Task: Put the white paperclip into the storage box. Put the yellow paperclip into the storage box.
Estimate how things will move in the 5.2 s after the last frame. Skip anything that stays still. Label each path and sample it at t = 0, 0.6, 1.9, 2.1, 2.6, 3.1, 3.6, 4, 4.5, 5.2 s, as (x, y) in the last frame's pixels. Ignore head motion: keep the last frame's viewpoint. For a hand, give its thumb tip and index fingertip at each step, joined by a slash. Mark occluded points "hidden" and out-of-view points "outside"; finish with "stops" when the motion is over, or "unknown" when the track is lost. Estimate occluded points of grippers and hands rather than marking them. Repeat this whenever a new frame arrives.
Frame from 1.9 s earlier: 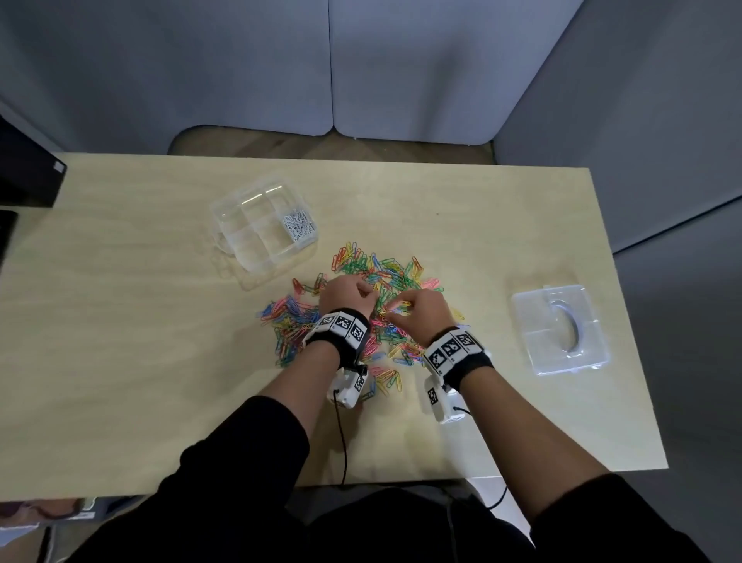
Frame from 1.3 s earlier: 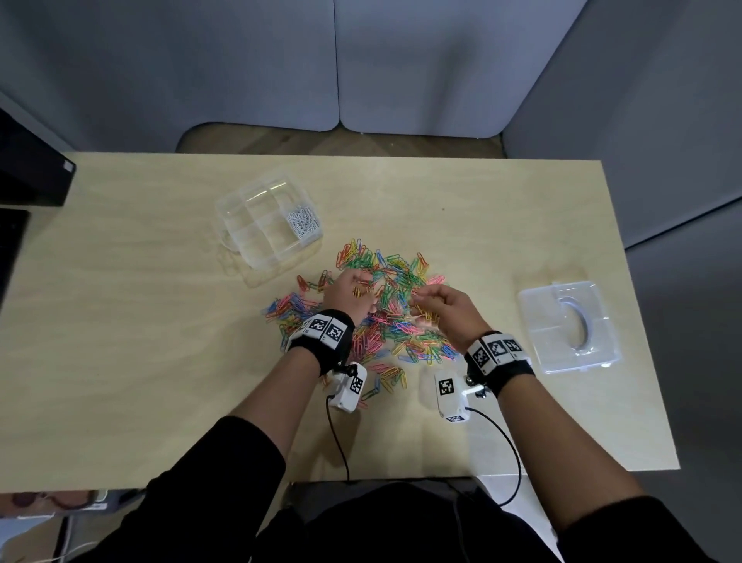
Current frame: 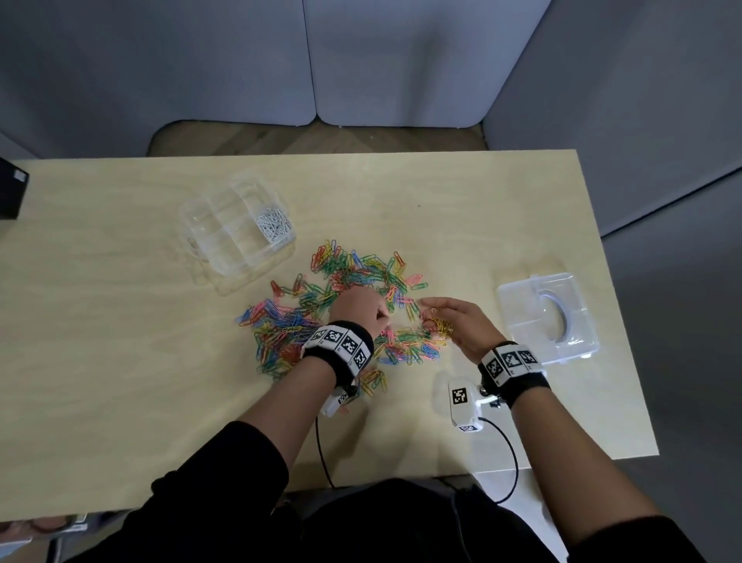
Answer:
bunch of yellow paperclips: (441, 326) (428, 314) (417, 364) (413, 390) (400, 388) (389, 386) (403, 401) (432, 389) (465, 375) (461, 351)
bunch of yellow paperclips: hidden (364, 309) hidden hidden hidden hidden (344, 384) hidden hidden hidden
left hand: (392, 315)/(388, 314) (374, 305)/(373, 308) (366, 331)/(357, 350) (357, 350)/(368, 356) (369, 373)/(364, 373) (349, 344)/(336, 359) (356, 369)/(370, 372) (383, 345)/(383, 345) (412, 328)/(409, 327) (389, 320)/(394, 318)
right hand: (430, 313)/(421, 305) (408, 315)/(411, 319) (401, 347)/(398, 342) (390, 363)/(386, 371) (369, 389)/(377, 390) (374, 386)/(377, 392) (389, 378)/(387, 388) (386, 393)/(388, 393) (452, 360)/(440, 347) (444, 341)/(442, 345)

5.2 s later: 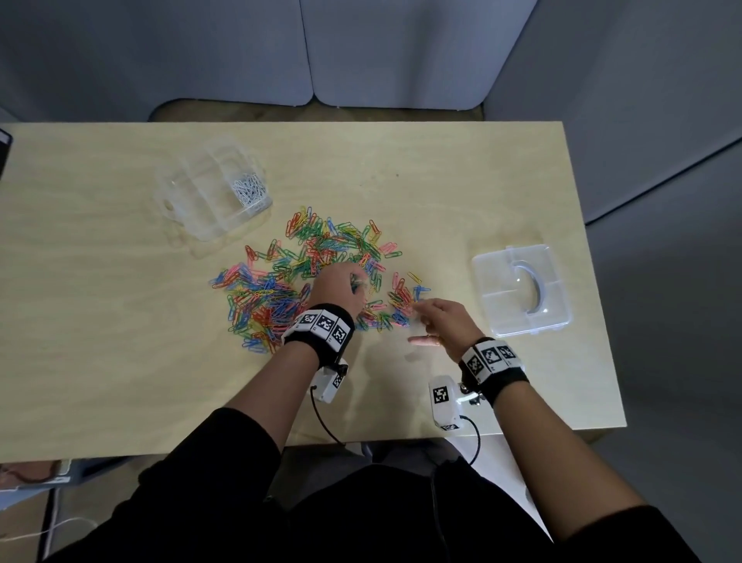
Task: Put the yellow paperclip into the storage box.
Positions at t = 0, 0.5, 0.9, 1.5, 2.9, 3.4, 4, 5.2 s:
bunch of yellow paperclips: (428, 316) (425, 298) (428, 296) (432, 293) hidden (422, 271) hidden (412, 236)
left hand: (360, 285)/(365, 284) (366, 283)/(362, 293) (346, 281)/(344, 286) (360, 289)/(357, 298) (343, 260)/(336, 272) (332, 276)/(332, 278) (337, 235)/(336, 237) (317, 226)/(315, 230)
right hand: (414, 307)/(412, 311) (407, 281)/(406, 285) (425, 250)/(419, 272) (411, 276)/(407, 281) (388, 302)/(392, 299) (403, 270)/(399, 268) (368, 228)/(380, 237) (384, 242)/(397, 248)

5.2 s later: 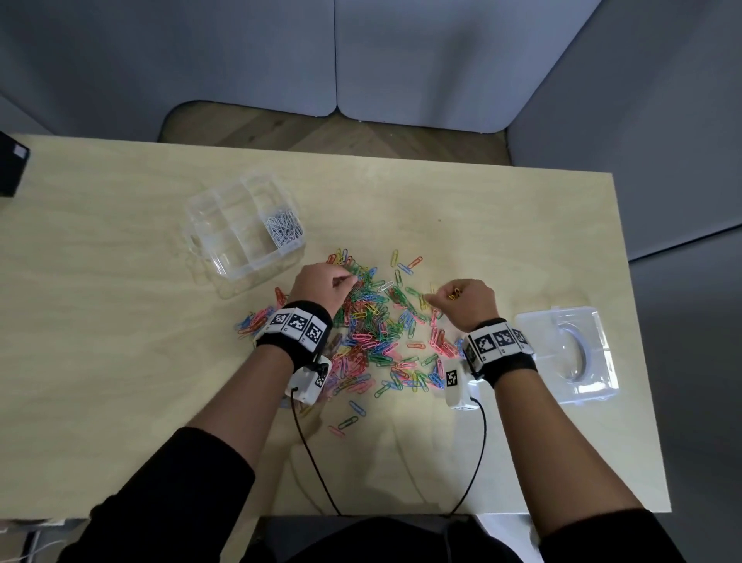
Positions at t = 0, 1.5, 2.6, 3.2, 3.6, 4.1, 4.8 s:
bunch of yellow paperclips: (456, 291) (430, 299) hidden (395, 237) (308, 204) hidden hidden
left hand: (355, 274)/(351, 275) (364, 284)/(359, 287) (352, 291)/(347, 304) (266, 251)/(268, 265) (263, 228)/(264, 227) (254, 224)/(248, 187) (196, 288)/(215, 270)
right hand: (425, 295)/(438, 303) (407, 303)/(408, 305) (382, 286)/(382, 286) (360, 236)/(364, 246) (274, 209)/(279, 216) (276, 204)/(286, 216) (241, 226)/(236, 217)

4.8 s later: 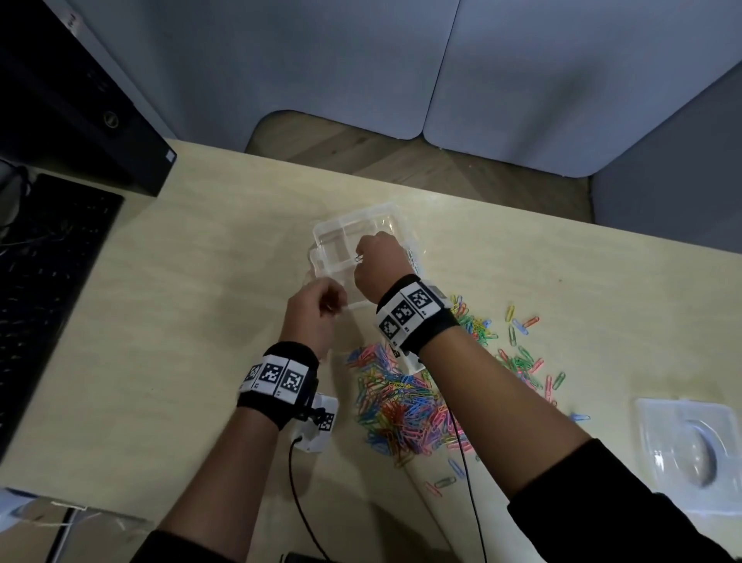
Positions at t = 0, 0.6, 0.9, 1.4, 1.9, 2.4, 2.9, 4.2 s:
left hand: (320, 318)/(346, 305) (434, 317)/(454, 309) (457, 315)/(452, 302) (440, 327)/(448, 321) (454, 329)/(453, 325) (459, 343)/(457, 337) (448, 347)/(443, 345) (422, 326)/(418, 336)
right hand: (370, 261)/(363, 250) (515, 305)/(524, 314) (512, 319)/(507, 322) (504, 329)/(497, 327) (487, 332)/(489, 331) (515, 345)/(508, 342) (484, 323)/(493, 330) (469, 330)/(467, 335)

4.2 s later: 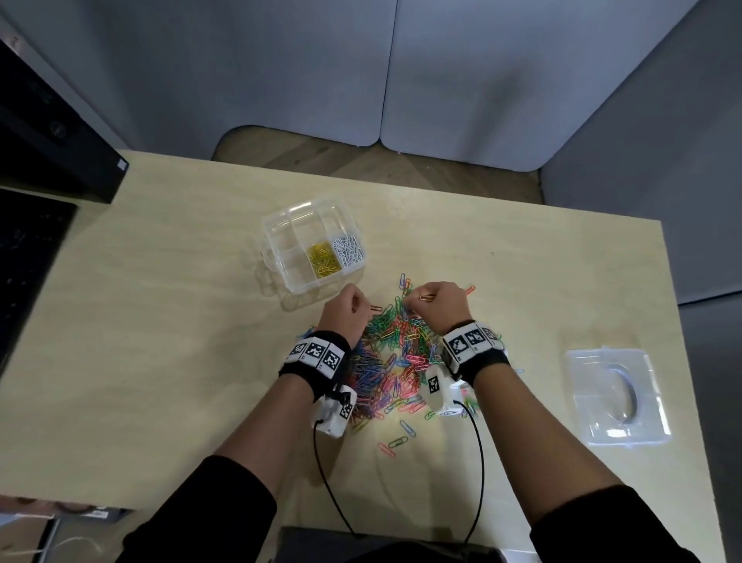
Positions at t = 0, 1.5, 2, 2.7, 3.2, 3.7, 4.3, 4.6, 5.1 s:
small bunch of yellow paperclips: hidden hidden hidden hidden (417, 350) (411, 347) (404, 344) (409, 337) (418, 326)
left hand: (366, 300)/(363, 310) (382, 316)/(379, 327) (359, 323)/(369, 329) (379, 327)/(378, 329) (362, 328)/(355, 335) (381, 349)/(362, 351) (378, 343)/(371, 345) (365, 338)/(360, 349) (334, 315)/(334, 334)
right hand: (410, 301)/(409, 307) (425, 328)/(429, 336) (404, 348)/(408, 348) (408, 339)/(412, 347) (409, 339)/(397, 332) (388, 338)/(393, 348) (393, 322)/(383, 329) (366, 326)/(372, 319) (412, 328)/(405, 332)

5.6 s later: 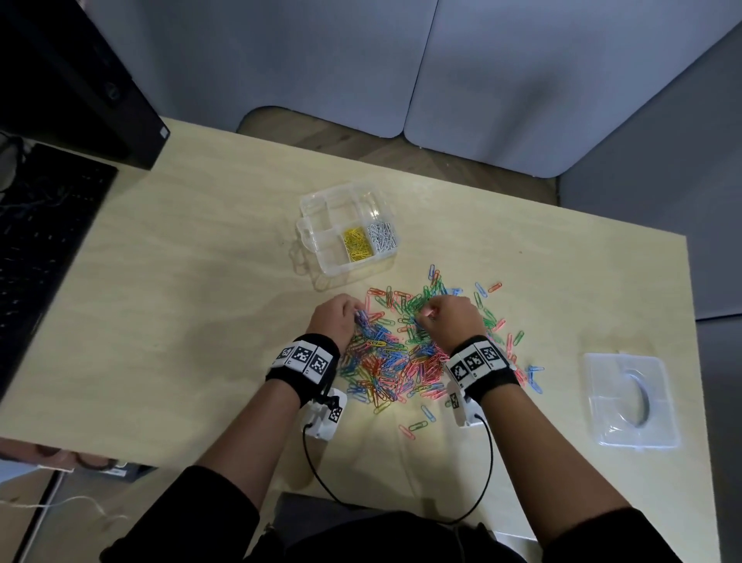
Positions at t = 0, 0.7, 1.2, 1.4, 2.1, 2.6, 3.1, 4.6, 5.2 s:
small bunch of yellow paperclips: (437, 330) (424, 351) (413, 346) (436, 349) (432, 356) (432, 358) (437, 362) hidden hidden
left hand: (349, 302)/(361, 314) (379, 346)/(375, 340) (370, 338)/(367, 337) (370, 344)/(368, 341) (370, 328)/(377, 326) (356, 341)/(387, 323) (350, 333)/(382, 290) (369, 338)/(374, 351) (362, 336)/(356, 350)
right hand: (421, 315)/(424, 320) (415, 328)/(408, 340) (391, 344)/(397, 353) (410, 345)/(411, 352) (418, 358)/(417, 363) (412, 358)/(416, 363) (433, 346)/(420, 351) (417, 332)/(423, 357) (403, 350)/(413, 352)

